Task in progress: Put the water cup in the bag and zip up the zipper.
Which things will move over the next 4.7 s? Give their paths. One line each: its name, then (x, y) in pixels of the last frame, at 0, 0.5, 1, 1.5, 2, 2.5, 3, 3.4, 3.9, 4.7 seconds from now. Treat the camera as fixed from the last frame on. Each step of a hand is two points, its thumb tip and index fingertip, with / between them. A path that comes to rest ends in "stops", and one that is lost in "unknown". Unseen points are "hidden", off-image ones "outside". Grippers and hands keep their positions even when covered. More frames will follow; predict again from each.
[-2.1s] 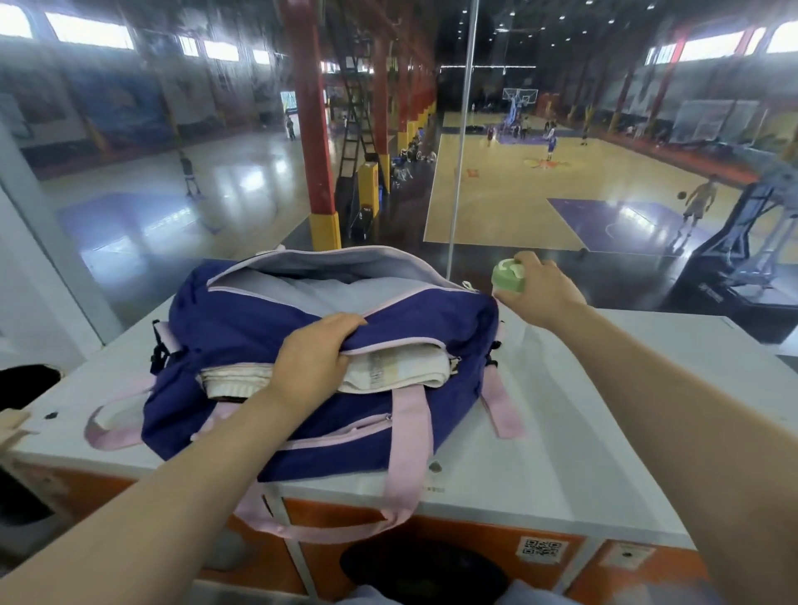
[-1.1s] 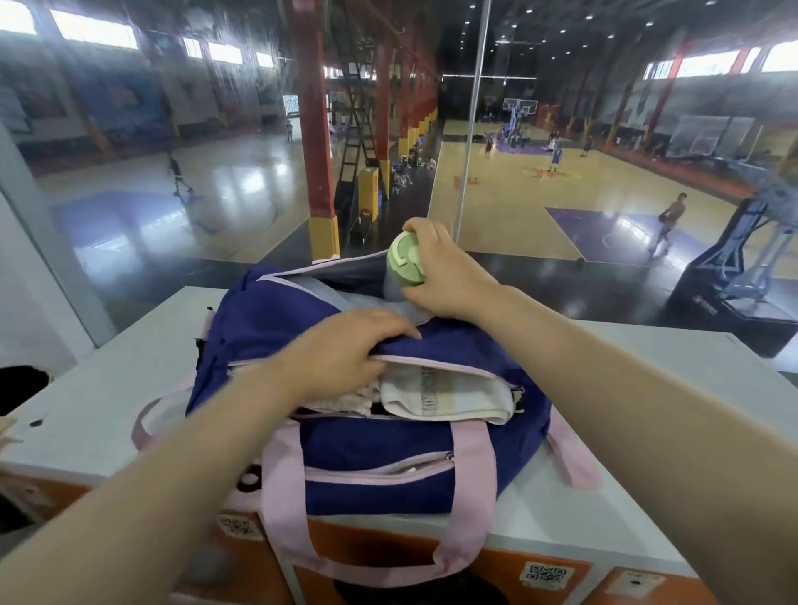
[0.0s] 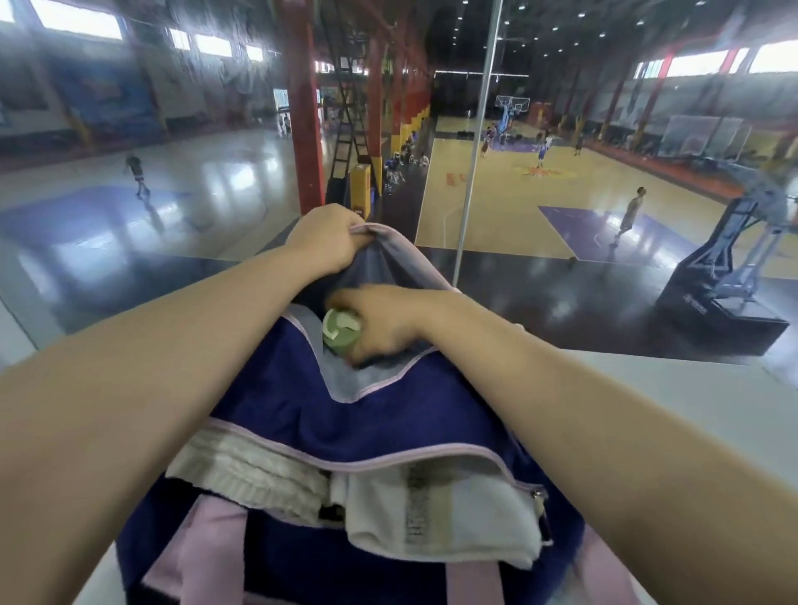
navy duffel bag with pink straps: (355, 437) (347, 430) (355, 430) (337, 430) (337, 431) (370, 429) (359, 435) (358, 446) (351, 447) (363, 457)
translucent water cup with green lid: (342, 332) (369, 305) (383, 315) (383, 315) (383, 315) hidden hidden hidden hidden hidden
left hand: (369, 235)/(357, 255) (351, 251)/(346, 263) (362, 267)/(376, 234) (520, 356)/(508, 343) (512, 342)/(500, 341) (377, 279)/(379, 279) (187, 321)/(190, 332) (260, 370)/(259, 329) (403, 480)/(411, 420) (239, 412)/(235, 347)
right hand: (347, 356)/(337, 305) (356, 329)/(373, 280) (427, 303)/(422, 284) (517, 349)/(511, 338) (511, 347)/(508, 327) (539, 345)/(532, 357) (531, 348)/(522, 338) (555, 378)/(558, 351) (497, 434)/(512, 378) (499, 307)/(471, 311)

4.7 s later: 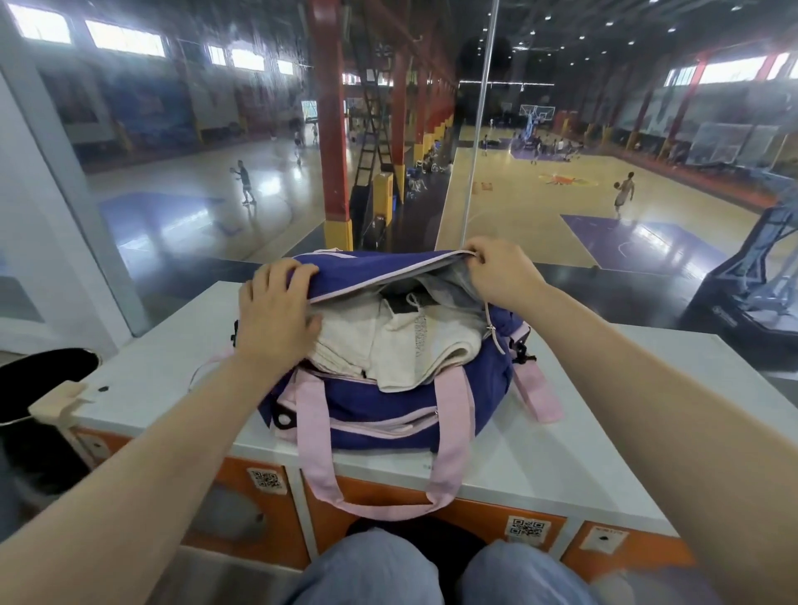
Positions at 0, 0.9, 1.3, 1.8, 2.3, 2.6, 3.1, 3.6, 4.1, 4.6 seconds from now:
navy duffel bag with pink straps: (387, 349) (376, 348) (370, 348) (372, 349) (373, 350) (370, 350) (377, 349) (386, 352) (379, 355) (376, 354)
left hand: (310, 319)/(309, 278) (467, 347)/(476, 338) (471, 338)/(474, 338) (477, 333)/(470, 340) (470, 337)/(469, 338) (462, 334)/(460, 348) (432, 320)/(426, 327) (272, 322)/(263, 339) (262, 336)/(258, 356) (461, 379)/(462, 373)
right hand: (474, 256)/(458, 260) (517, 327)/(514, 333) (494, 337)/(496, 337) (491, 331)/(504, 340) (487, 336)/(494, 336) (477, 330)/(491, 329) (511, 330)/(515, 329) (522, 326)/(517, 320) (519, 335)/(513, 329) (520, 346)/(539, 345)

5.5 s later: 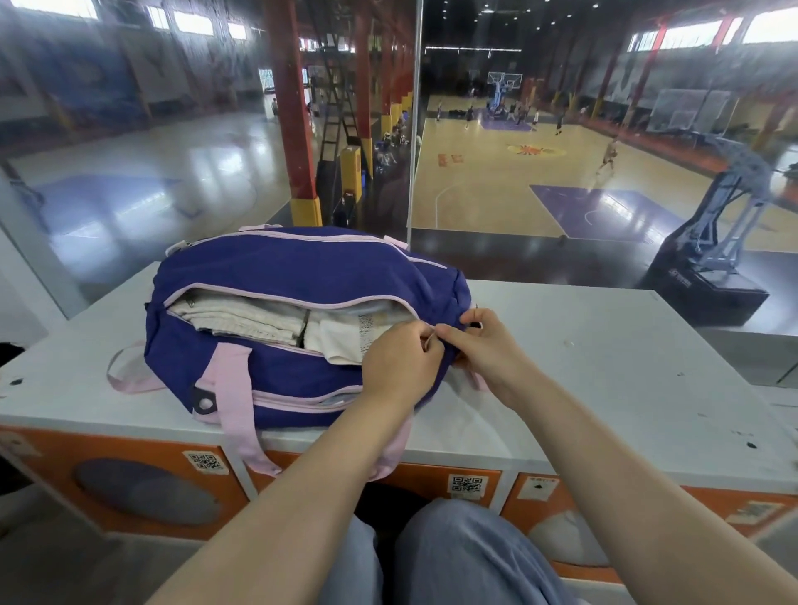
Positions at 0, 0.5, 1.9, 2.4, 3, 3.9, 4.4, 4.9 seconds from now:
left hand: (435, 331)/(437, 339) (403, 318)/(401, 333) (392, 307)/(383, 316) (417, 302)/(396, 320) (369, 290)/(361, 302) (145, 314)/(137, 310) (333, 341)/(329, 330) (393, 380)/(384, 361)
right hand: (437, 328)/(453, 324) (446, 320)/(447, 323) (431, 325)/(419, 308) (434, 327)/(419, 318) (426, 307)/(427, 315) (432, 316)/(429, 315) (393, 356)/(398, 329) (408, 376)/(405, 334)

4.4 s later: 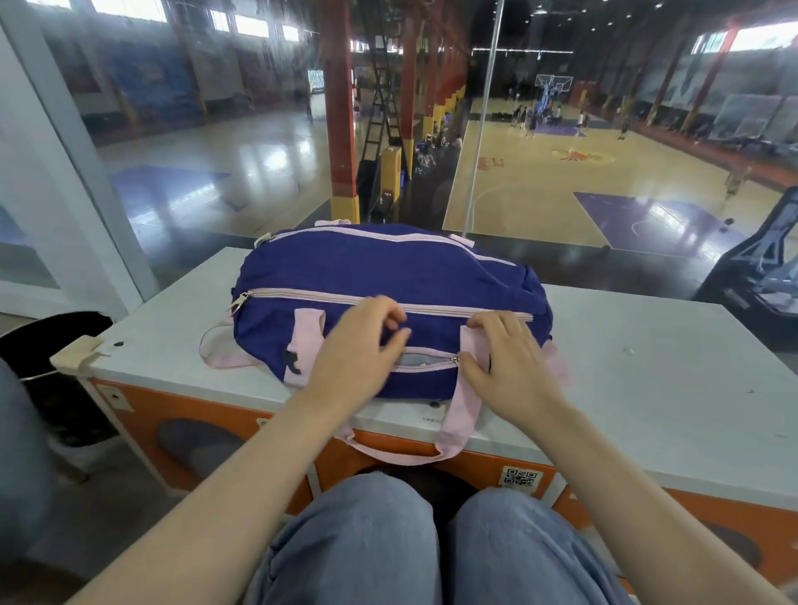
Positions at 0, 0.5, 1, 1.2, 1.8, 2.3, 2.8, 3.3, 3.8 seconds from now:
left hand: (408, 329)/(405, 318) (458, 372)/(450, 353) (454, 367)/(447, 368) (470, 384)/(459, 366) (454, 369)/(451, 371) (443, 355)/(447, 357) (433, 360)/(421, 371) (404, 356)/(391, 371) (311, 354)/(297, 373)
right hand: (462, 348)/(468, 322) (473, 369)/(471, 328) (463, 365)/(467, 348) (481, 367)/(470, 351) (469, 369)/(464, 352) (452, 375)/(454, 365) (449, 371)/(454, 366) (447, 364)/(455, 359) (447, 360)/(455, 356)

